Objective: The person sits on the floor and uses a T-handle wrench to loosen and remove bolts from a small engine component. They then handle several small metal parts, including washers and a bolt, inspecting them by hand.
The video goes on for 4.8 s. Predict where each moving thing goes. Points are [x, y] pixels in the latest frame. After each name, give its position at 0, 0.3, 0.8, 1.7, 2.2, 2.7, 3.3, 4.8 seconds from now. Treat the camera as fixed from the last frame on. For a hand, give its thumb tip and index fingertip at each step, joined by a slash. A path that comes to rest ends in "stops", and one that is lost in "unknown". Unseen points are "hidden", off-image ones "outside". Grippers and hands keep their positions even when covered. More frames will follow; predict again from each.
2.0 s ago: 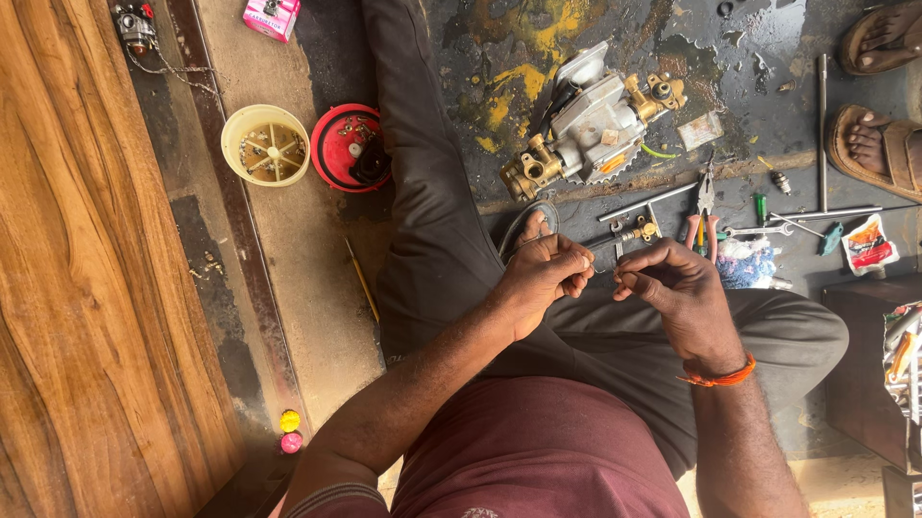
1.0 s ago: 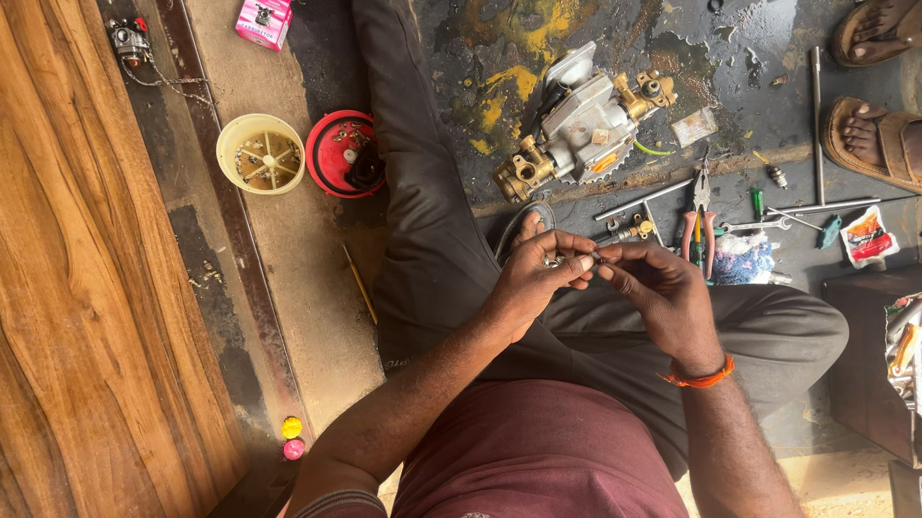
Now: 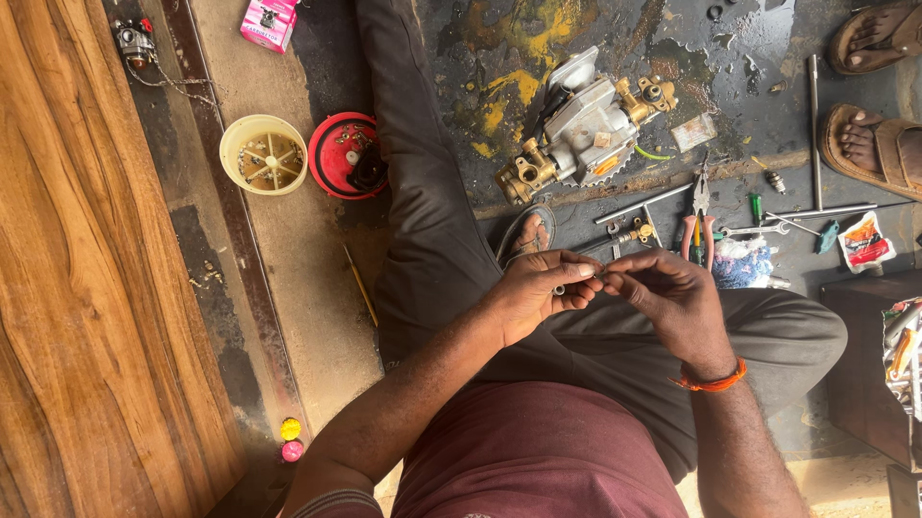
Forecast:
small metal washers and valve parts: [562, 289] [561, 290] [558, 290] [558, 277] [552, 270] [329, 262] hidden [218, 302]
left hand: [584, 267]/[596, 270] [583, 267]/[592, 273] [578, 269]/[586, 277] [565, 243]/[582, 247] [549, 222]/[570, 233] [314, 240]/[322, 242] [216, 327]/[211, 320] [415, 196]/[357, 170]
right hand: [620, 285]/[616, 269] [622, 287]/[620, 272] [628, 285]/[629, 273] [606, 284]/[609, 264] [657, 261]/[659, 241] [635, 262]/[646, 245] [612, 241]/[632, 222] [625, 319]/[609, 295]

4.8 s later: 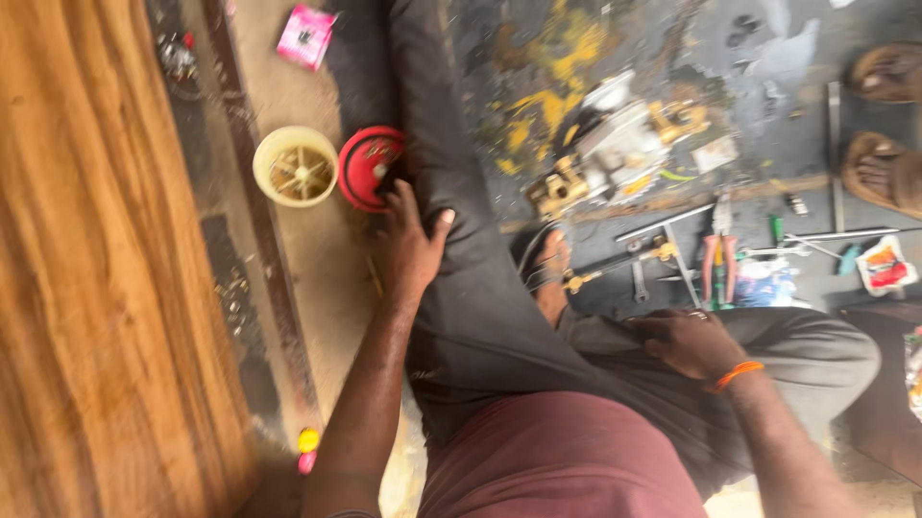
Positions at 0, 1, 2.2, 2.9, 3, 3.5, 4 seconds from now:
left hand: [443, 213]/[386, 185] [476, 168]/[432, 153] outside [502, 178]/[468, 153] [502, 173]/[471, 155] stops
right hand: [649, 343]/[632, 318] [625, 349]/[606, 329] [618, 340]/[620, 309] [592, 327]/[593, 317] [596, 317]/[600, 305] [605, 307]/[603, 278] [651, 307]/[639, 292]

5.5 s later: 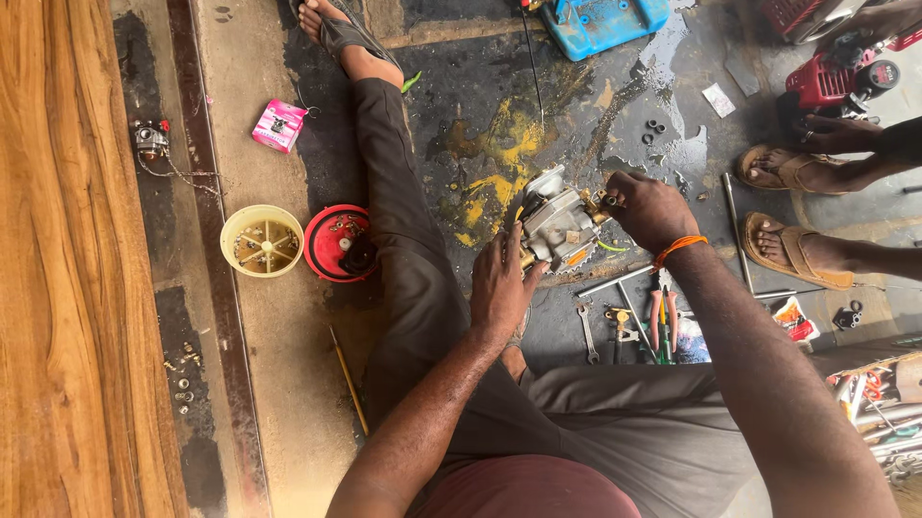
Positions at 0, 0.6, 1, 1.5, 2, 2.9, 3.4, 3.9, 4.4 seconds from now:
small metal valve with rings and spring: hidden [612, 200] [639, 159] [547, 208] [510, 253] [509, 251] [496, 259] [507, 261] [503, 267]
left hand: [547, 266]/[511, 223] [547, 268]/[515, 224] [547, 267]/[513, 225] [536, 236]/[515, 199] [505, 266]/[503, 245] [498, 266]/[499, 249] [491, 267]/[491, 254] [498, 269]/[498, 260] [494, 276]/[498, 261]
right hand: [600, 206]/[613, 196] [628, 194]/[627, 184] [656, 167]/[639, 156] [576, 198]/[565, 190] [520, 258]/[516, 246] [510, 268]/[524, 247] [503, 272]/[506, 246] [512, 271]/[508, 245] [508, 286]/[506, 257]

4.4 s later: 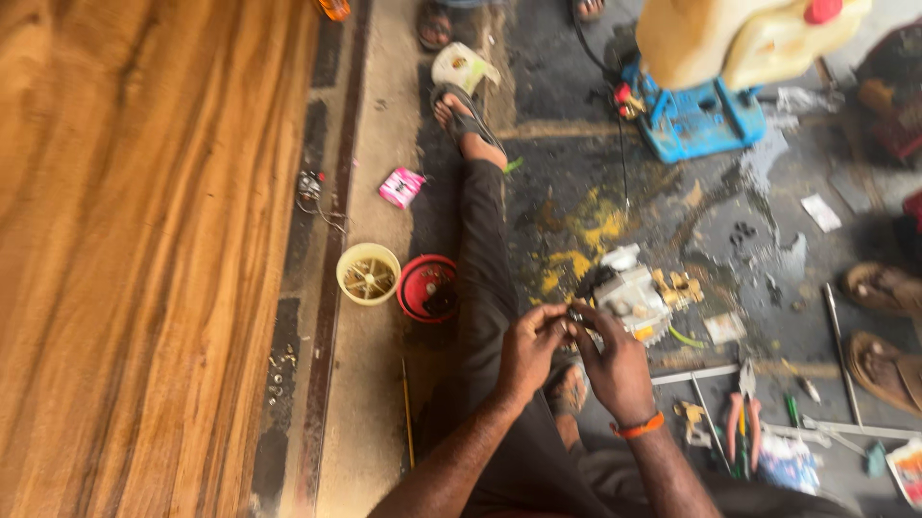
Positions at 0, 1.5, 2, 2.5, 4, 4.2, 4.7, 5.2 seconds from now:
small metal valve with rings and spring: [573, 315] [596, 329] [582, 333] [566, 339] [578, 340] [574, 340] [556, 351] [546, 321]
left hand: [564, 323]/[569, 312] [560, 232]/[550, 227] [557, 290]/[606, 296] [556, 283]/[611, 288] [569, 301]/[605, 304] [565, 299]/[598, 304] [551, 318]/[578, 313] [547, 304]/[564, 289]
right hand: [576, 329]/[578, 304] [604, 331]/[589, 326] [580, 349]/[572, 327] [588, 329]/[585, 308] [608, 325]/[585, 313] [596, 328]/[581, 311] [604, 287]/[591, 278] [603, 297]/[593, 289]

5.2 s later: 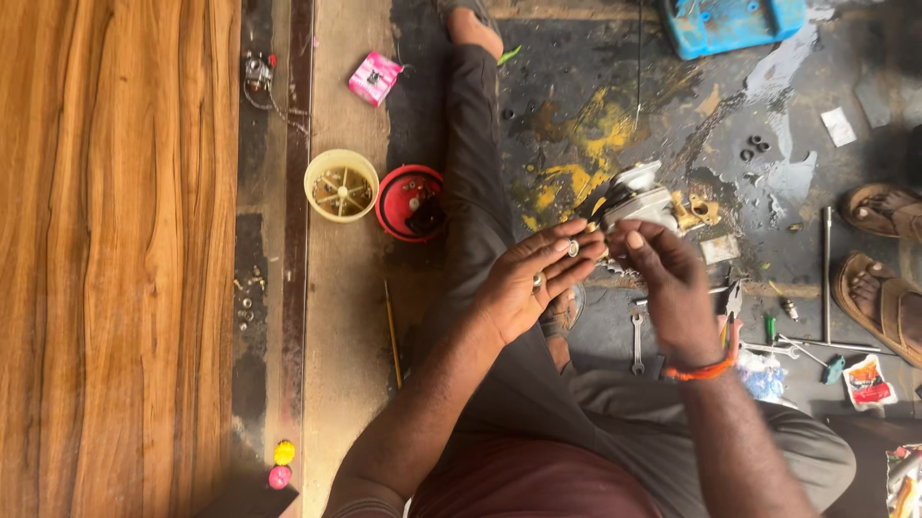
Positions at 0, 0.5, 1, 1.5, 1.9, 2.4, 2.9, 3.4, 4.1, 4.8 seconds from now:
small metal valve with rings and spring: [556, 265] [563, 266] [567, 271] [566, 290] [577, 285] [581, 286] [594, 289] [597, 292] [629, 287] [666, 326]
left hand: [561, 245]/[582, 227] [565, 238]/[586, 229] [569, 241]/[592, 233] [570, 239]/[607, 245] [572, 238]/[610, 246] [574, 236]/[618, 245] [577, 232]/[630, 246] [584, 238]/[635, 253] [618, 284]/[635, 277] [653, 315]/[663, 317]
right hand: [630, 241]/[616, 228] [588, 269]/[608, 232] [595, 276]/[597, 236] [605, 285]/[604, 250] [614, 281]/[614, 248] [640, 278]/[643, 251] [653, 299]/[655, 276] [631, 298]/[638, 268] [641, 305]/[649, 281] [683, 341]/[688, 323]

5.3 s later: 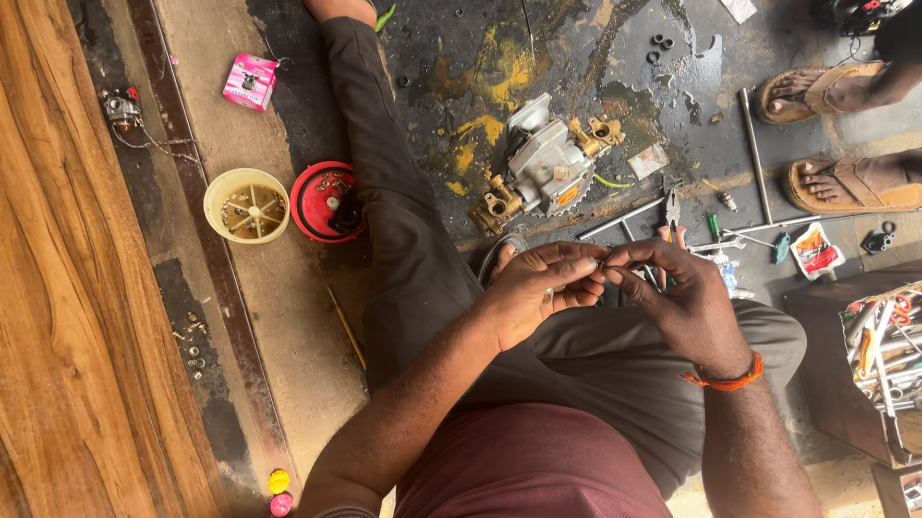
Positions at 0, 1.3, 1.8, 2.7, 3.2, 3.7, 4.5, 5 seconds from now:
small metal valve with rings and spring: [596, 268] [580, 288] [586, 283] [584, 295] [579, 292] stops
left hand: [581, 263]/[601, 259] [568, 279]/[577, 283] [573, 277]/[583, 281] [570, 292]/[579, 292] [572, 284]/[571, 283] [570, 282]/[579, 274] [570, 284]/[578, 278] [569, 287]/[577, 284]
right hand: [616, 281]/[616, 262] [601, 320]/[600, 285] [594, 297]/[593, 270] [597, 314]/[594, 292] [601, 308]/[595, 286] [592, 305]/[589, 278] stops

